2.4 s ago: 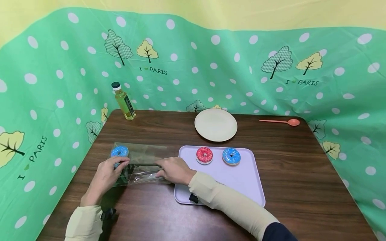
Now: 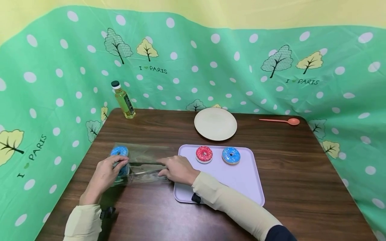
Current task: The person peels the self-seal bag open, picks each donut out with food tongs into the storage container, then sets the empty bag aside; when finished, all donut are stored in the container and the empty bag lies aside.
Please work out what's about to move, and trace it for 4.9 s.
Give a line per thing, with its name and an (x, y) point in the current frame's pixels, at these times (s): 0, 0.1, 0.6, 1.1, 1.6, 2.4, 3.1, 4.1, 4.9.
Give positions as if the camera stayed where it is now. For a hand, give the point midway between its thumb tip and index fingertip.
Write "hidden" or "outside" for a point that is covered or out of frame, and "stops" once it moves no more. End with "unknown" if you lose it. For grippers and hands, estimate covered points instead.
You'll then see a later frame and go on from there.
metal food tongs: (147, 167) (149, 167) (162, 168) (177, 168) (193, 169) (227, 182) (259, 191) (272, 196) (238, 183)
blue sprinkled donut: (123, 171) (125, 171) (135, 170) (147, 168) (164, 165) (196, 171) (224, 176) (234, 179) (234, 179)
right hand: (162, 169) (164, 169) (179, 170) (194, 172) (213, 176) (249, 191) (282, 202) (296, 207) (261, 192)

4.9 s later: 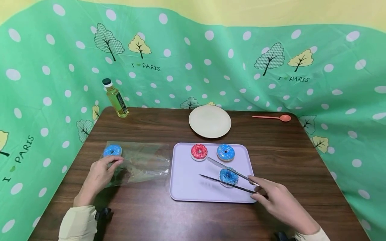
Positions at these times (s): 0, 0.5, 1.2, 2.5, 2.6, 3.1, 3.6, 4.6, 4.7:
metal food tongs: (233, 179) (205, 167) (182, 161) (145, 159) (144, 159) (140, 158) (145, 159) (165, 165) (168, 165)
blue sprinkled donut: (112, 152) (112, 152) (112, 152) (112, 152) (112, 152) (112, 152) (118, 156) (137, 162) (140, 161)
right hand: (256, 188) (226, 176) (201, 164) (161, 160) (159, 160) (155, 160) (159, 161) (182, 169) (185, 169)

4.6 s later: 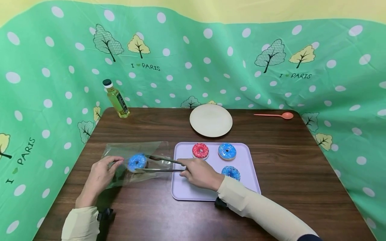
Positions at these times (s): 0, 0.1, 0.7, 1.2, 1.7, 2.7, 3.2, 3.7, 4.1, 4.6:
metal food tongs: (166, 165) (169, 165) (190, 167) (210, 173) (225, 178) (235, 181) (243, 173) (262, 161) (275, 162) (278, 163)
blue sprinkled donut: (138, 163) (140, 161) (160, 161) (177, 166) (192, 172) (200, 175) stops
right hand: (183, 168) (186, 168) (209, 172) (229, 179) (245, 184) (257, 187) (262, 182) (280, 173) (291, 173) (295, 175)

